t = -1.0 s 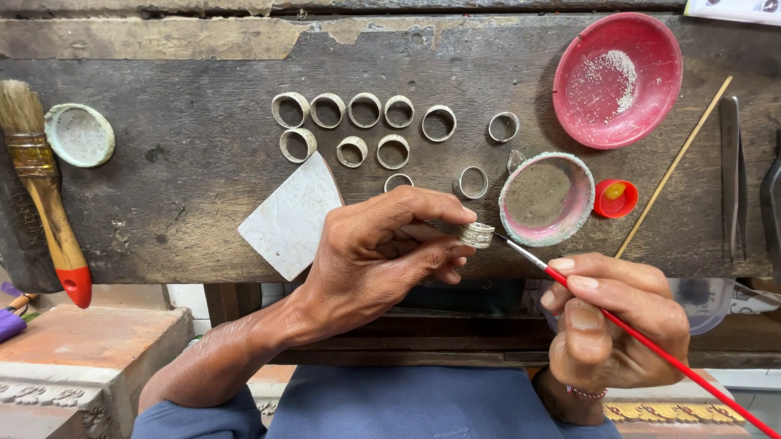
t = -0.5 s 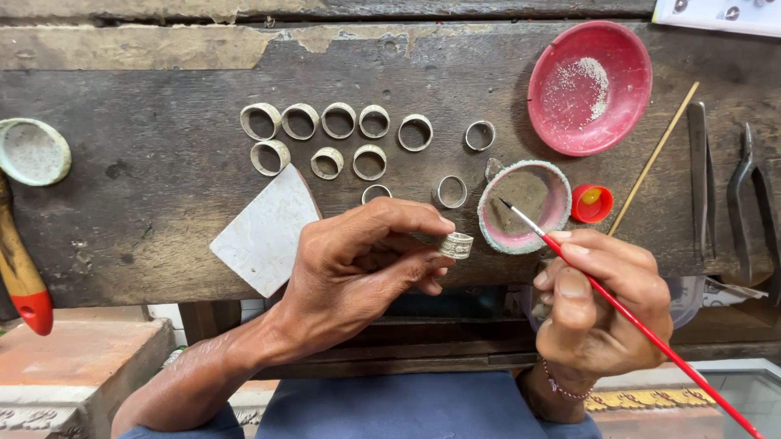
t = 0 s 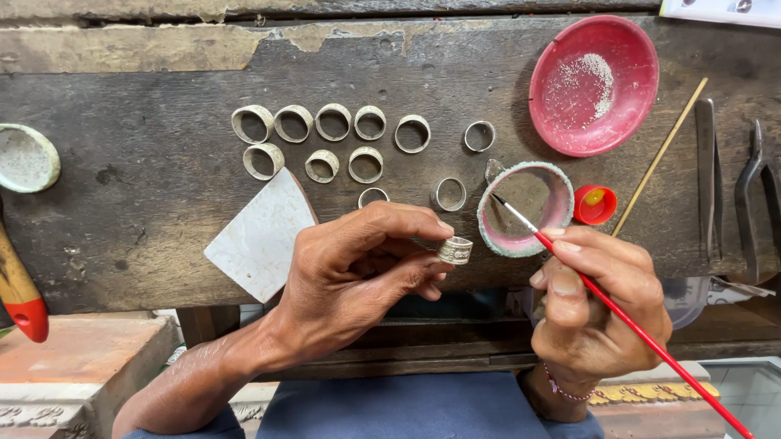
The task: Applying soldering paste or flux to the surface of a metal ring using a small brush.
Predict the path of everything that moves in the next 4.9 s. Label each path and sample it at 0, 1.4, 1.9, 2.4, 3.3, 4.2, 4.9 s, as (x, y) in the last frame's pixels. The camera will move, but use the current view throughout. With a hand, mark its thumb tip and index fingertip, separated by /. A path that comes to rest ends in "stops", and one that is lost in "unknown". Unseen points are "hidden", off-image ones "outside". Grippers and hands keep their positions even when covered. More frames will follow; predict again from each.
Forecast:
thin red-handled brush: (620, 315) (621, 351) (616, 355) (617, 355) (614, 352) stops
right hand: (568, 261)/(573, 253) (574, 312)/(581, 309) (564, 314)/(566, 308) (565, 313)/(568, 306) (570, 316)/(575, 311) (568, 315)/(576, 312) (566, 310)/(568, 306)

